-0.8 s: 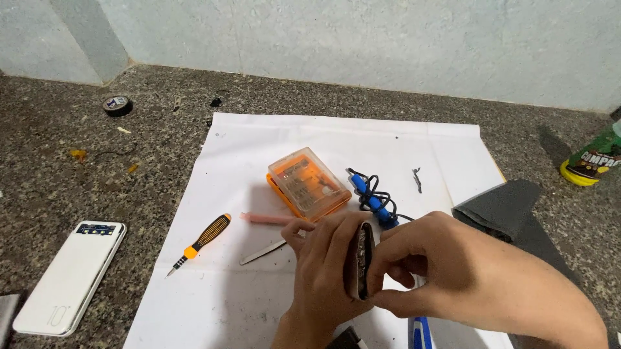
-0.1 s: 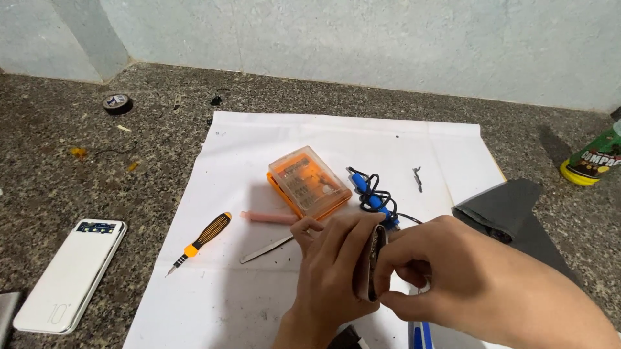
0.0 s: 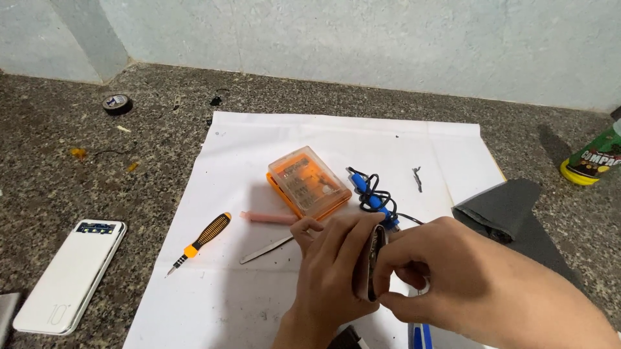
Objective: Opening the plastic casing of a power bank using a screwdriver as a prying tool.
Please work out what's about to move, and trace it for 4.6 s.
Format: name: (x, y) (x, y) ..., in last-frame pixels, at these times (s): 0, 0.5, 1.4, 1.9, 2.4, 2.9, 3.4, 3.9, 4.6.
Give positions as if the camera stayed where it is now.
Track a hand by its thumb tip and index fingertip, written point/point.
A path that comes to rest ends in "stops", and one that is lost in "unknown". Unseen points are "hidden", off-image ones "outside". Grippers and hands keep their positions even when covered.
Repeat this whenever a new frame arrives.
power bank with open end: (374, 263) (373, 262) (373, 262) (370, 261) (370, 260) (364, 255) stops
left hand: (376, 255)/(381, 220) (371, 259)/(380, 219) (384, 257)/(380, 219) (391, 259)/(380, 220) (399, 266)/(377, 218) (402, 281)/(371, 216) (376, 258)/(368, 214) (393, 263)/(372, 215) (387, 262)/(368, 217)
right hand: (406, 308)/(393, 318) (403, 304)/(389, 316) (392, 308)/(377, 318) (382, 301)/(380, 317) (382, 300)/(382, 315) (376, 294)/(370, 305) (365, 287)/(363, 302) (371, 288)/(368, 305) (365, 289)/(369, 308)

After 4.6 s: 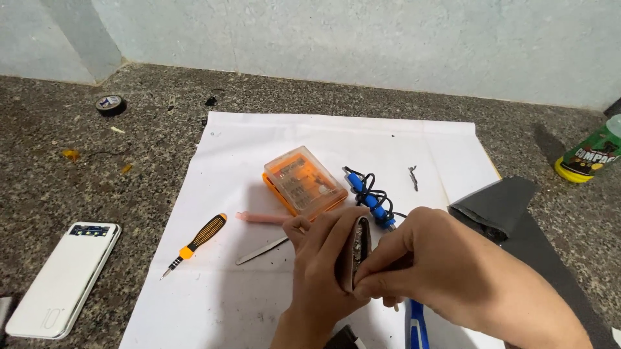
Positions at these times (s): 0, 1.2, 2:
small thin screwdriver: (396, 306) (388, 310) (387, 296)
right hand: (361, 289)/(365, 308) (357, 292)/(354, 305) (362, 283)/(350, 255)

